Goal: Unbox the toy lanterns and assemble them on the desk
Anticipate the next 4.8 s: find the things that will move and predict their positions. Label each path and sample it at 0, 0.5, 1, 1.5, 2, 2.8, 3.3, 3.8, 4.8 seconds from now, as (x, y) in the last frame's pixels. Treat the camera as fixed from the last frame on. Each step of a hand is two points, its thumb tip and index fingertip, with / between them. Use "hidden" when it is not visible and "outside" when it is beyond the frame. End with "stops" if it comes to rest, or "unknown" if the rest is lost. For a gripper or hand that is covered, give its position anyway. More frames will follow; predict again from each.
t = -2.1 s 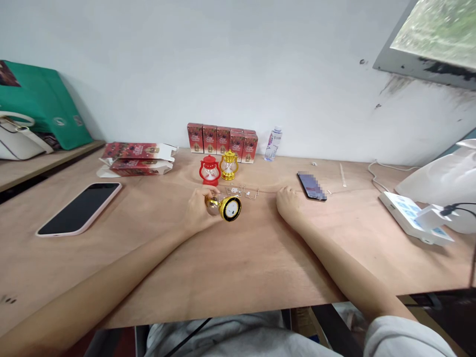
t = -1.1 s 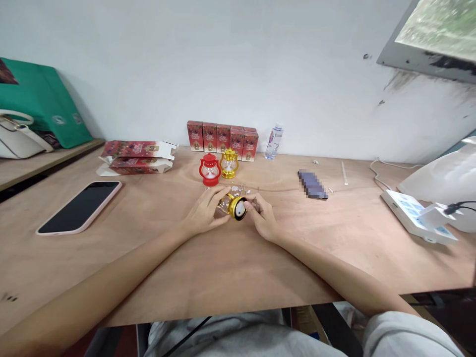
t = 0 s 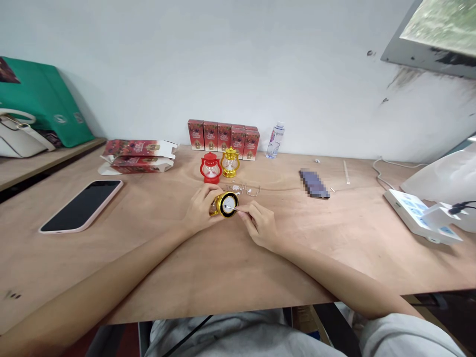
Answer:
right hand: (242, 213)/(236, 212) (249, 208)/(237, 208) (248, 212)/(235, 211) (245, 213)/(239, 215) (243, 213)/(236, 212) (237, 210)/(234, 209) stops

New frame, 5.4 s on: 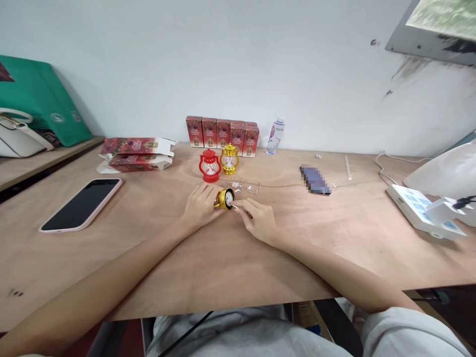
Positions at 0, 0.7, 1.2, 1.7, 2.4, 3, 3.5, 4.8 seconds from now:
small screwdriver: (244, 211) (245, 211) (250, 209) hidden hidden (241, 212) (234, 207) (234, 207)
left hand: (229, 203)/(223, 194) (231, 208)/(226, 197) (223, 196)/(219, 185) (225, 199)/(220, 188) stops
right hand: (239, 208)/(231, 206) (234, 210)/(233, 204) (244, 214)/(248, 207) (252, 191)/(256, 194) (244, 181)/(245, 183) (229, 199)/(227, 198) stops

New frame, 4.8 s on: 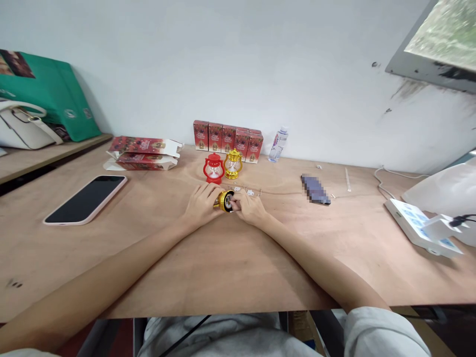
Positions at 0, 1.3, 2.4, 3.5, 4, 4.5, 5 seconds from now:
right hand: (232, 201)/(232, 200) (231, 203)/(231, 201) (232, 203)/(232, 201) (232, 201)/(232, 200) (232, 200)/(233, 200) (231, 200)/(232, 200) (252, 191)/(254, 190)

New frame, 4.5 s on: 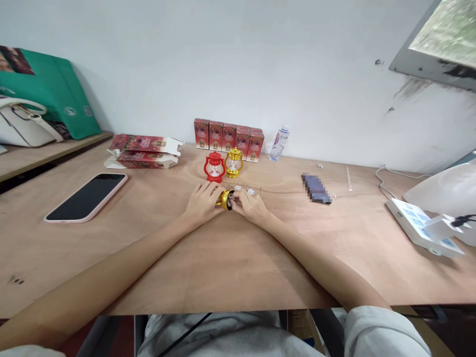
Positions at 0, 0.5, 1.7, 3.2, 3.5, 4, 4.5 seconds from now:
gold toy lantern: (225, 199) (225, 198) (225, 197) (254, 169) (252, 176) (253, 169) (253, 169)
left hand: (228, 202)/(223, 193) (227, 201)/(223, 192) (227, 200)/(223, 191) (260, 176)/(257, 179) (261, 178)/(259, 175) (232, 166)/(234, 154) (241, 228)/(251, 210)
right hand: (232, 199)/(233, 199) (252, 190)/(255, 188) (250, 188)/(250, 189) (264, 186)/(266, 185) (266, 186)/(275, 185) (275, 179)/(282, 178) (242, 139)/(244, 132)

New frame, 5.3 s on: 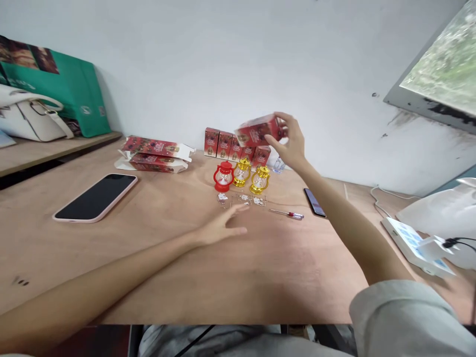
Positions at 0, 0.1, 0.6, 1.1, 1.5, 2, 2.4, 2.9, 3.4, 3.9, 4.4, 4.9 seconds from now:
red printed lantern box: (259, 131) (261, 156) (238, 210) (241, 213) (234, 200) (236, 200) (243, 211) (228, 194) (208, 173) (232, 198) (239, 218) (224, 205)
red toy lantern: hidden hidden hidden hidden hidden hidden hidden (260, 204) (287, 215) (283, 214) (291, 214) (291, 214)
left hand: (246, 232)/(250, 206) (237, 215)/(236, 195) (232, 210)/(231, 202) (233, 216)/(227, 199) (220, 198)/(222, 200) (223, 201)/(223, 198) (233, 216)/(228, 197) (217, 194)/(213, 185) (185, 173)/(204, 184) (220, 194)/(206, 186) (229, 238)/(222, 232) (232, 231)/(240, 228)
right hand: (266, 141)/(275, 119) (272, 163)/(281, 146) (264, 216)/(264, 206) (259, 225)/(264, 210) (271, 223)/(266, 213) (267, 215)/(261, 222) (262, 214)/(258, 219) (274, 207)/(274, 209) (298, 194)/(296, 196) (290, 199)/(289, 197) (257, 243)/(264, 232) (251, 249)/(255, 228)

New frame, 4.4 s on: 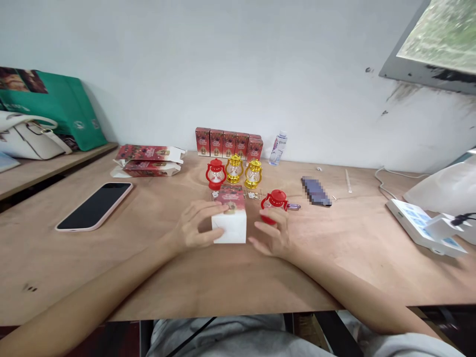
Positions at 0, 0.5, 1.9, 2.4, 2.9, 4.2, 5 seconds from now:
red printed lantern box: (230, 214) (212, 203) (200, 200) (211, 205) (222, 211) (226, 222) (170, 160)
left hand: (221, 235)/(214, 229) (223, 227)/(229, 224) (229, 221)/(236, 205) (229, 223)/(236, 201) (229, 229)/(239, 210) (212, 217)/(230, 207) (171, 171)/(160, 149)
right hand: (249, 237)/(253, 226) (241, 243)/(242, 222) (244, 231)/(239, 213) (247, 232)/(238, 214) (247, 236)/(249, 221) (251, 236)/(250, 239) (252, 237)/(251, 235)

